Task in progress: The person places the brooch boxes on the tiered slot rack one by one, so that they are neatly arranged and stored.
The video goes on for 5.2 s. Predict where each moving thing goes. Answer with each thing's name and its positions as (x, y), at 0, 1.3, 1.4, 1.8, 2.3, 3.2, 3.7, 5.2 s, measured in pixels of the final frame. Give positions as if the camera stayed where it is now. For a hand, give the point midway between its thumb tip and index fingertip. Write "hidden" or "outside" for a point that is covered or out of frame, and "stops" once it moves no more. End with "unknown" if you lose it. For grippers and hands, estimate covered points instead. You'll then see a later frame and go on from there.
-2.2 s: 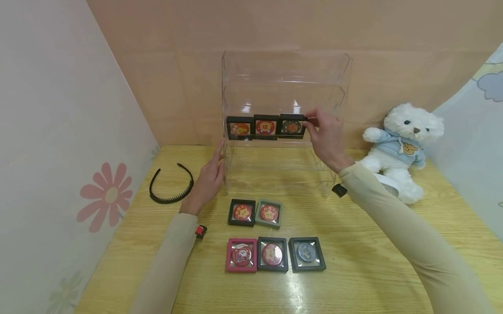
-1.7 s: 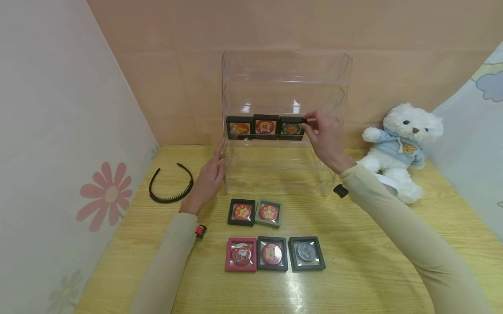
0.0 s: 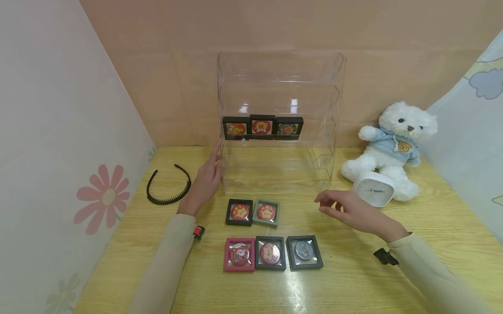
black box with blue brooch: (304, 252) (304, 252) (304, 252) (304, 252) (304, 252) (307, 253) (310, 233) (331, 129)
right hand: (323, 208) (328, 251) (326, 251) (316, 253) (317, 256) (322, 249) (326, 233) (353, 124)

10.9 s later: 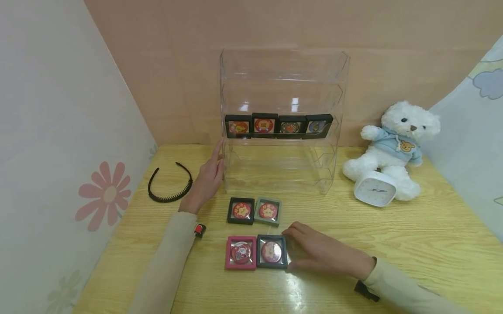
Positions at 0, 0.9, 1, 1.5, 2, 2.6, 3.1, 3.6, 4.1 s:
black box with red brooch: (272, 251) (273, 251) (273, 251) (273, 253) (274, 256) (273, 250) (273, 220) (268, 186) (260, 157)
right hand: (288, 254) (286, 255) (286, 255) (288, 257) (288, 250) (289, 245) (290, 218) (284, 183) (274, 153)

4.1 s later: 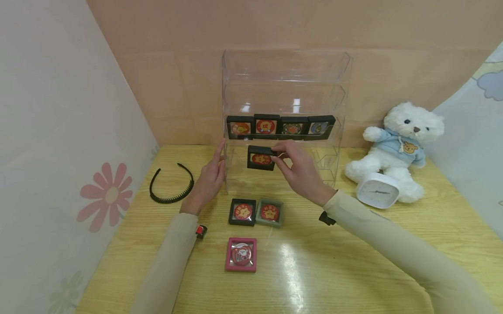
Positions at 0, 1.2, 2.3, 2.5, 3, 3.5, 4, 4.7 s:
black box with red brooch: (262, 158) (242, 155) stops
right hand: (276, 154) (254, 150) (265, 152) (270, 157) (279, 186) (289, 208) (294, 218) (281, 215)

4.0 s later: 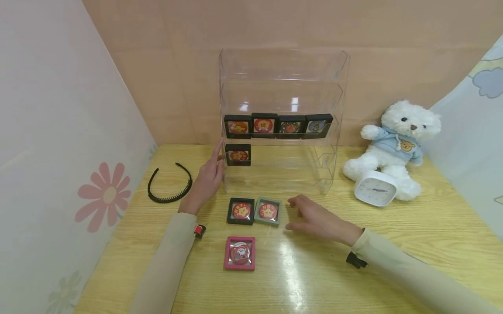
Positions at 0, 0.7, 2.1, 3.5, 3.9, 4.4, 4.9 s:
pale green box with red brooch: (267, 211) (267, 211) (272, 218) (272, 178) (269, 163) (267, 149) (265, 150)
right hand: (292, 216) (279, 214) (285, 214) (288, 176) (285, 159) (282, 146) (278, 146)

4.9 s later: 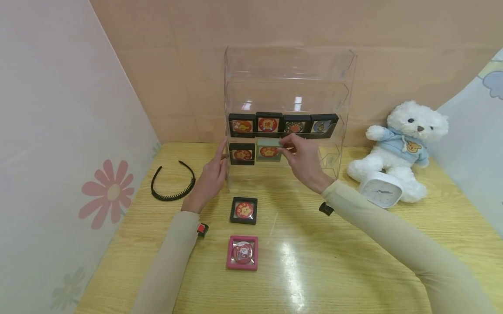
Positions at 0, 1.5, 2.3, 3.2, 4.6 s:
right hand: (282, 146) (292, 182) (292, 245) (268, 257) (255, 257)

